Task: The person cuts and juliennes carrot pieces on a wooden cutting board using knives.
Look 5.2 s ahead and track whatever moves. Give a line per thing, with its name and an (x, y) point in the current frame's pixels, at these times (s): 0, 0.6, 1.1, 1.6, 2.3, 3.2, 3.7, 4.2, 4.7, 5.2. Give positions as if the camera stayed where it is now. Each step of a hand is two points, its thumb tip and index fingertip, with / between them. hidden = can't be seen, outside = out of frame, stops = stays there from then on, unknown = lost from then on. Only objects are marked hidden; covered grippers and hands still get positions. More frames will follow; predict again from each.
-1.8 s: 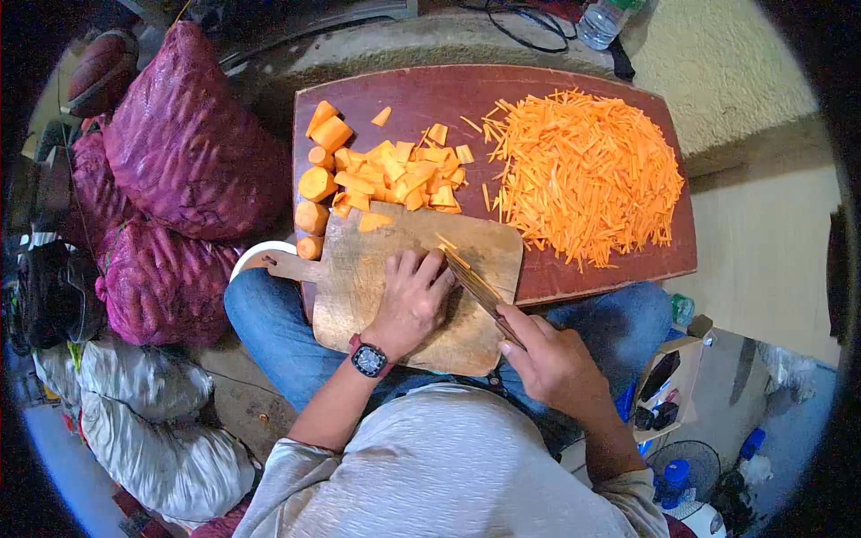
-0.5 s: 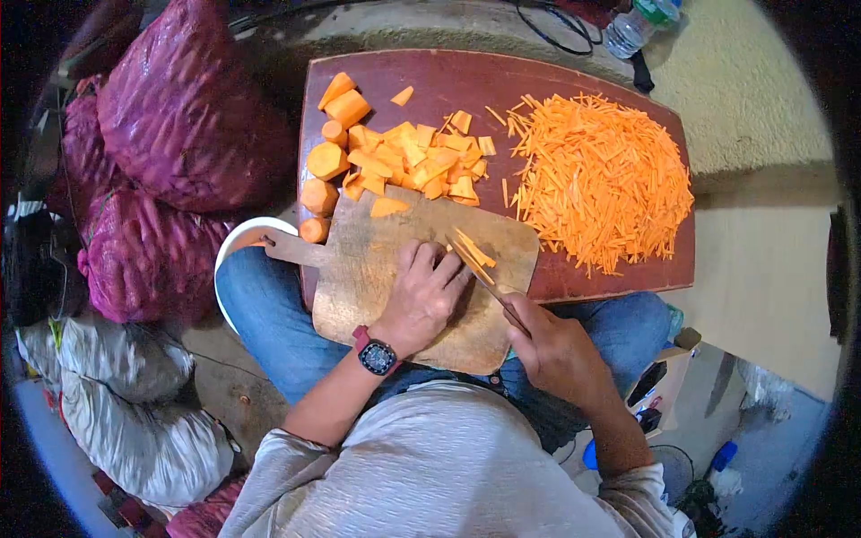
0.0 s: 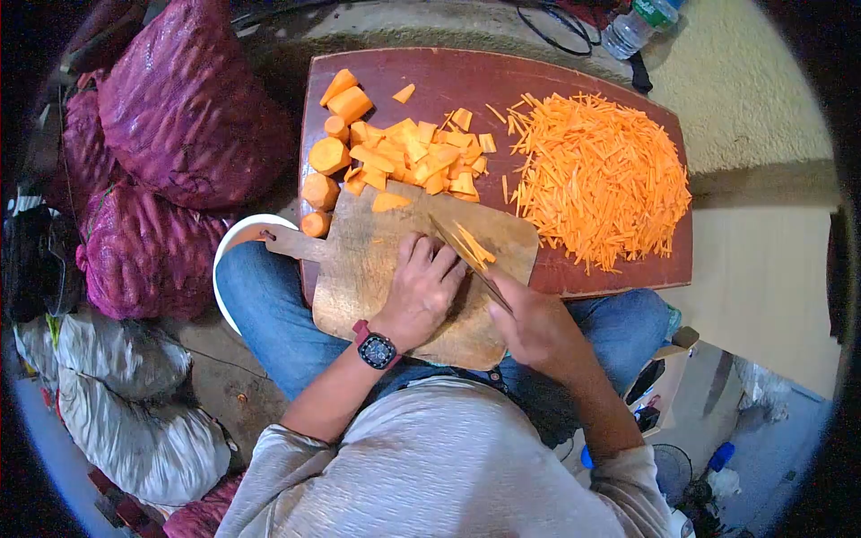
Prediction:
cleaver with striped blade and wooden handle: (474, 266) (483, 279) (470, 267) (469, 264) (466, 265) (469, 266) (466, 261) (480, 268) (496, 282) (585, 216)
carrot slices and strips: (468, 247) (468, 250) (466, 250) (467, 247) (467, 247) (468, 245) (465, 245) (464, 264) (462, 260) hidden
left hand: (453, 287)/(465, 260) (454, 286)/(461, 264) (455, 287)/(461, 264) (455, 286)/(461, 261) (455, 287)/(460, 266) (454, 289)/(459, 266) (453, 292)/(461, 263) (455, 267)/(453, 257) (439, 246)/(432, 245) (430, 241)/(426, 239)
right hand: (495, 310)/(492, 273) (500, 322)/(494, 287) (491, 311)/(487, 281) (488, 302)/(486, 270) (485, 304)/(480, 270) (483, 305)/(484, 278) (486, 298)/(482, 270) (499, 309)/(495, 284) (514, 315)/(512, 292) (592, 244)/(587, 229)

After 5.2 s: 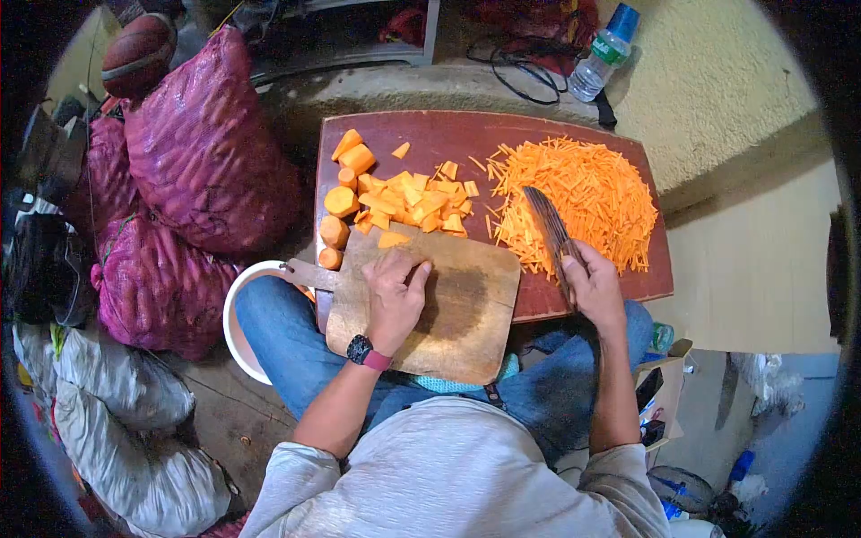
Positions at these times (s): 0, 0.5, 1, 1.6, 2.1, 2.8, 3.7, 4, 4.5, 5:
cleaver with striped blade and wooden handle: (554, 235) (540, 259) (532, 271) (479, 290) (479, 289) (484, 291) (477, 290) stops
left hand: (427, 268)/(424, 267) (530, 244)/(528, 211) (519, 219)/(525, 195) (427, 190)/(417, 176) (449, 203)/(442, 183) (436, 217)/(446, 204) (337, 199)/(342, 166) (324, 194)/(328, 166) (329, 192)/(335, 169) (336, 195)/(338, 175)
right hand: (564, 259)/(559, 248) (536, 289)/(542, 259) (535, 300)/(539, 273) (497, 324)/(495, 308) (491, 330)/(494, 302) (513, 308)/(516, 287) (448, 213)/(446, 199) (374, 187)/(375, 176) (379, 187)/(384, 180) (421, 213)/(421, 192)

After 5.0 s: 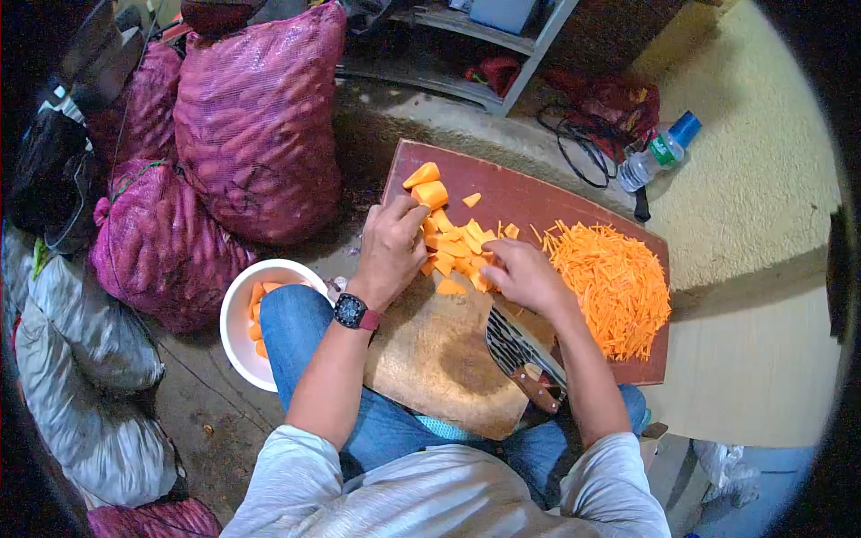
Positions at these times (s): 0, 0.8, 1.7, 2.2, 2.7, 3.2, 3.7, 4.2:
stack of wide carrot slices: hidden hidden hidden (489, 255) (492, 256) (491, 256) (464, 344) (462, 344)
left hand: (416, 230)/(427, 211) (419, 235)/(426, 216) (458, 278)/(467, 269) (463, 256)/(478, 239) (469, 263)/(484, 241) (457, 269)/(477, 237) (460, 276)/(471, 258) (453, 361)/(468, 327)
right hand: (486, 271)/(489, 249) (480, 270)/(481, 266) (484, 275)/(493, 238) (496, 266)/(495, 242) (492, 261)/(492, 254) (504, 256)/(500, 248) (474, 339)/(459, 323) (521, 405)/(528, 371)

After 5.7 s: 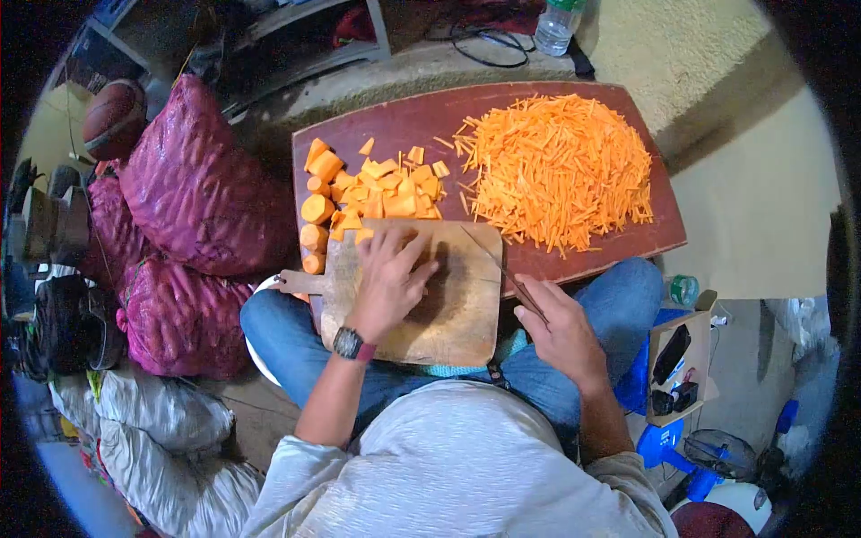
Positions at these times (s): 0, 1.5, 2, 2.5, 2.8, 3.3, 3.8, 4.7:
cleaver with striped blade and wooden handle: (506, 270) (447, 292) (455, 298) (450, 311) (443, 304) (434, 297) (436, 296) (442, 297)
narrow tapered carrot slice: hidden (425, 289) (431, 293) (436, 301) (433, 294) (434, 298) stops
left hand: (431, 268)/(426, 236) (408, 293)/(407, 278) (406, 307)/(416, 283) stops
right hand: (521, 311)/(522, 280) (461, 322)/(453, 290) (467, 328)/(463, 298) (469, 346)/(464, 317) (460, 334)/(460, 309) (453, 327)/(448, 302) (448, 328)/(446, 305) (449, 330)/(450, 313)

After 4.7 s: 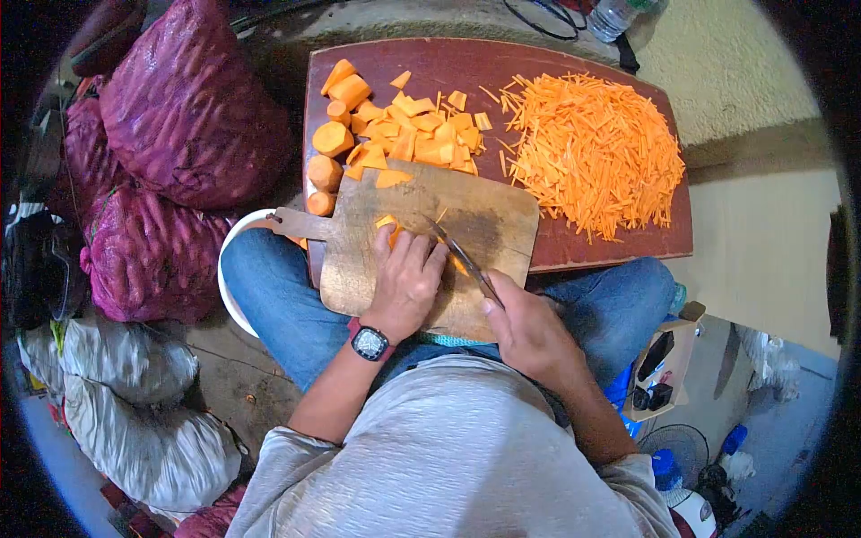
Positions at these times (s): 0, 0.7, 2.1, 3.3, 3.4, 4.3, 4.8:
cleaver with striped blade and wooden handle: (467, 262) (457, 250) (556, 189) (473, 295) (471, 291) (443, 266) (437, 264)
stack of wide carrot slices: (389, 227) (389, 227) (397, 238) (436, 260) (436, 259) (448, 263) (445, 261)
left hand: (434, 268)/(441, 245) (437, 266)/(442, 245) (419, 256)/(409, 222) (441, 294)/(449, 269) (438, 297)/(450, 268) (430, 300)/(445, 270) (431, 301)/(444, 272)
right hand: (486, 305)/(485, 285) (477, 287)/(474, 264) (566, 226)/(566, 208) (492, 348)/(493, 319) (489, 342)/(490, 314) (468, 314)/(466, 285) (462, 316)/(460, 281)

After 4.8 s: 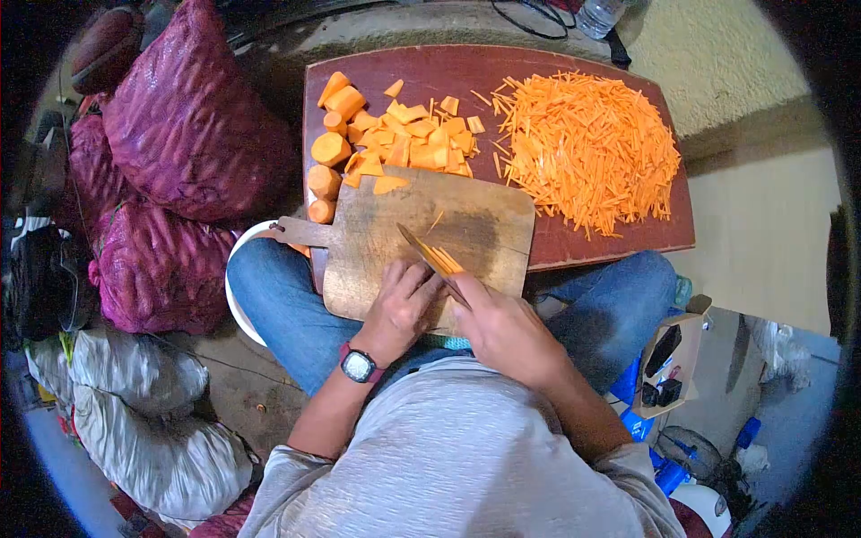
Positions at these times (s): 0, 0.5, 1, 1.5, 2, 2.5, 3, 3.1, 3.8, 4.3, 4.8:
cleaver with striped blade and wooden handle: (435, 265) (450, 285) (434, 273) (427, 271) (446, 287) (436, 276) (428, 271) (442, 284) (456, 295) (576, 189) (507, 222)
left hand: (431, 303)/(442, 273) (427, 307)/(439, 277) (425, 305)/(437, 276) (426, 306)/(436, 277) (429, 307)/(434, 279) (429, 307)/(433, 279) (428, 313)/(431, 281) (428, 316)/(430, 282) (403, 271)/(400, 269) (414, 272)/(414, 269) (415, 271)/(422, 258)
right hand: (461, 315)/(457, 281) (470, 331)/(468, 302) (458, 316)/(457, 285) (450, 314)/(447, 283) (463, 332)/(460, 307) (460, 322)/(458, 298) (452, 310)/(451, 286) (458, 327)/(456, 303) (486, 329)/(479, 305) (592, 220)/(589, 204) (522, 257)/(519, 234)

